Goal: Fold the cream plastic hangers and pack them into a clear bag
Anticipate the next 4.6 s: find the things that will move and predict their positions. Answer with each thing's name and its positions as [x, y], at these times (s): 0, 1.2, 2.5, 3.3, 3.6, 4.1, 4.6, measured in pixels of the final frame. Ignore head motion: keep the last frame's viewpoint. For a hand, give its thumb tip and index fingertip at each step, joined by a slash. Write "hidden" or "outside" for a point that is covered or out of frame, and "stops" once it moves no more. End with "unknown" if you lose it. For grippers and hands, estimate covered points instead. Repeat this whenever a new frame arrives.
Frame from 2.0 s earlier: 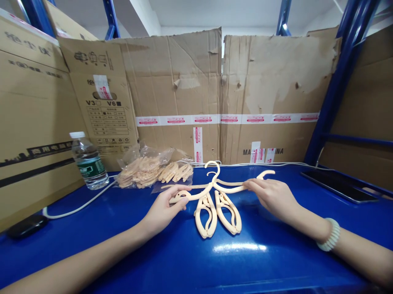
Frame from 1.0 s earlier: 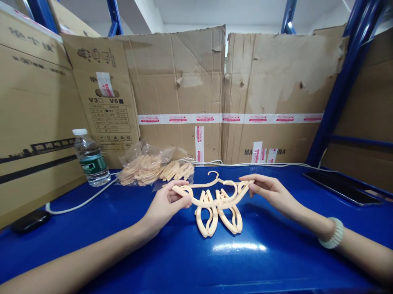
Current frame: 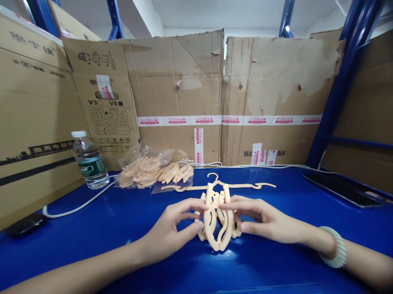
cream folding plastic hanger: [218, 219] [219, 219] hidden [218, 211] stops
cream folding plastic hanger: [235, 219] [235, 219] [242, 213] [238, 209] stops
cream folding plastic hanger: [202, 218] [202, 218] hidden [197, 213] stops
left hand: [203, 223]/[209, 212] [204, 252]/[217, 206] unknown
right hand: [241, 230]/[220, 208] [245, 233]/[221, 208] [254, 239]/[232, 200] [248, 194]/[240, 186] [249, 192]/[243, 187] [253, 186]/[247, 184] [253, 187]/[245, 183]

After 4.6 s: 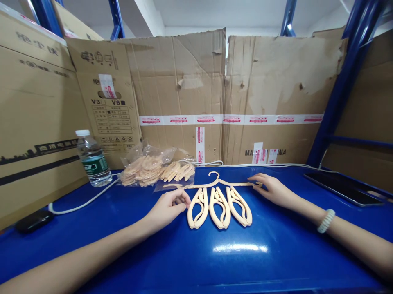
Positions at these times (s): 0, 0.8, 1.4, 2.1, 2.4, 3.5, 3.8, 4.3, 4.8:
cream folding plastic hanger: [218, 180] [218, 180] [221, 177] [233, 155] [215, 179] [216, 179] [217, 180] [221, 211] [220, 208]
left hand: [185, 206]/[190, 205] [175, 219]/[183, 225] [178, 215]/[188, 221] [186, 194]/[180, 176] [195, 201]/[195, 183] [192, 193]/[195, 190] [193, 194]/[196, 190] [196, 198]/[196, 196] [199, 203]/[199, 188]
right hand: [254, 185]/[246, 181] [250, 187]/[241, 182] [248, 184]/[249, 186] [258, 175]/[255, 172] [248, 189]/[243, 190] [253, 184]/[247, 170] [249, 187]/[244, 178] [249, 184]/[248, 174] [243, 216]/[225, 199]

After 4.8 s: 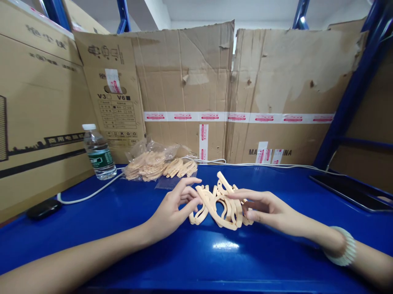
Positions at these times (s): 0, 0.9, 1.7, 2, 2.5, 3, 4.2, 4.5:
cream folding plastic hanger: [221, 206] [221, 206] [221, 206] [221, 206] [221, 206] [221, 206] [220, 194] [215, 178]
cream folding plastic hanger: [222, 206] [224, 202] [223, 200] [223, 199] [225, 206] [260, 193] [258, 191] [246, 176]
cream folding plastic hanger: [244, 208] [244, 208] [244, 208] [244, 208] [244, 208] [244, 208] [240, 192] [231, 177]
cream folding plastic hanger: [198, 207] [198, 207] [198, 207] [198, 207] [198, 207] [198, 207] [200, 193] [200, 178]
left hand: [201, 200]/[201, 185] [203, 221]/[215, 204] [205, 222]/[211, 198] [205, 226]/[213, 196] [203, 240]/[220, 202] [199, 227]/[213, 203] [231, 254]/[232, 207] [225, 211]/[224, 187]
right hand: [245, 215]/[228, 197] [246, 223]/[227, 192] [252, 234]/[228, 194] [252, 233]/[228, 194] [252, 235]/[226, 204] [258, 195]/[250, 193] [243, 239]/[229, 199] [229, 202]/[222, 180]

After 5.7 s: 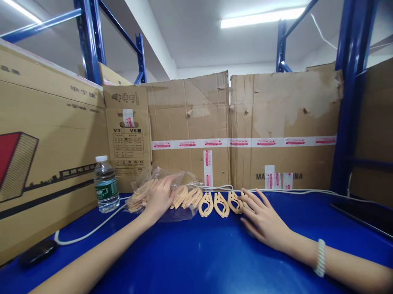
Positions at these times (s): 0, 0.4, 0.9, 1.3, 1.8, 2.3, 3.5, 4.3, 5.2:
cream folding plastic hanger: [249, 201] [249, 201] [249, 201] [249, 201] [249, 201] [249, 201] [249, 201] [251, 202] [256, 209]
clear plastic bag: [163, 179] [198, 181] [231, 246] [230, 227] [214, 218] [229, 258] [241, 248] [247, 244] [243, 242]
left hand: [171, 188]/[177, 178] [182, 191]/[187, 193] [204, 210]/[202, 208] [201, 202]/[205, 205] [192, 205]/[195, 199] [203, 205]/[203, 201] [208, 213]/[204, 214] [227, 284]/[241, 283] [227, 268]/[230, 279]
right hand: [243, 217]/[238, 212] [250, 212]/[243, 204] [249, 227]/[246, 219] [253, 215]/[254, 215] [267, 232]/[256, 226] [245, 229]/[254, 237] [252, 202]/[258, 215] [269, 205]/[243, 200] [271, 214]/[251, 205]

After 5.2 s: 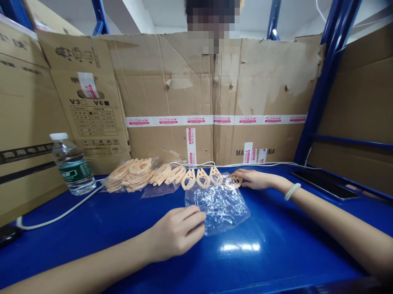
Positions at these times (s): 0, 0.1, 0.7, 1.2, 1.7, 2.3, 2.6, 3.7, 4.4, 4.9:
cream folding plastic hanger: [233, 180] [234, 182] [243, 186] [235, 173] [216, 211] [217, 210] [218, 200] [220, 195] [223, 202] [225, 203]
clear plastic bag: [218, 206] [213, 204] [210, 202] [209, 203] [209, 200] [209, 200] [209, 201] [208, 212] [211, 216] [215, 223]
left hand: [203, 227]/[205, 235] [201, 227]/[207, 234] [197, 217]/[204, 220] [192, 217]/[209, 210] [189, 218]/[209, 201] [188, 218]/[208, 198] [188, 220]/[209, 200] [195, 237]/[221, 216] [204, 229]/[213, 206] [205, 244]/[216, 215]
right hand: [244, 183]/[229, 178] [247, 184]/[230, 178] [257, 189]/[242, 184] [244, 165]/[243, 164] [232, 228]/[225, 233] [229, 246]/[232, 244] [223, 229]/[225, 228] [226, 211]/[226, 214] [233, 219]/[219, 203] [234, 222]/[237, 224]

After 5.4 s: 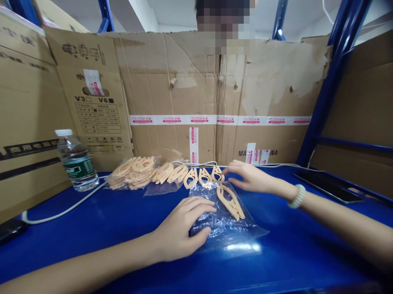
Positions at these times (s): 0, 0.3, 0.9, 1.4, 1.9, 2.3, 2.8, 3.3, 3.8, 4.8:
cream folding plastic hanger: [205, 178] [205, 178] [205, 178] [205, 178] [205, 178] [205, 178] [205, 178] [220, 177] [242, 176] [228, 198]
cream folding plastic hanger: [217, 175] [219, 176] [248, 179] [238, 250] [218, 218] [207, 201] [202, 201] stops
clear plastic bag: [226, 219] [226, 219] [226, 221] [225, 220] [225, 221] [223, 219] [225, 221] [224, 220] [224, 221] [217, 219]
left hand: [206, 229]/[217, 215] [206, 237]/[207, 234] [203, 228]/[214, 234] [202, 223]/[219, 220] [201, 221]/[218, 215] [201, 220]/[217, 214] [202, 225]/[217, 227] [201, 226]/[215, 233] [202, 224]/[219, 225] [200, 229]/[223, 220]
right hand: [231, 179]/[222, 177] [231, 175]/[214, 171] [260, 175]/[253, 175] [275, 283]/[255, 286] [219, 257]/[218, 251] [212, 229]/[209, 223] [217, 173]/[206, 172] [226, 177]/[220, 177] [258, 167]/[251, 166] [230, 222]/[231, 222]

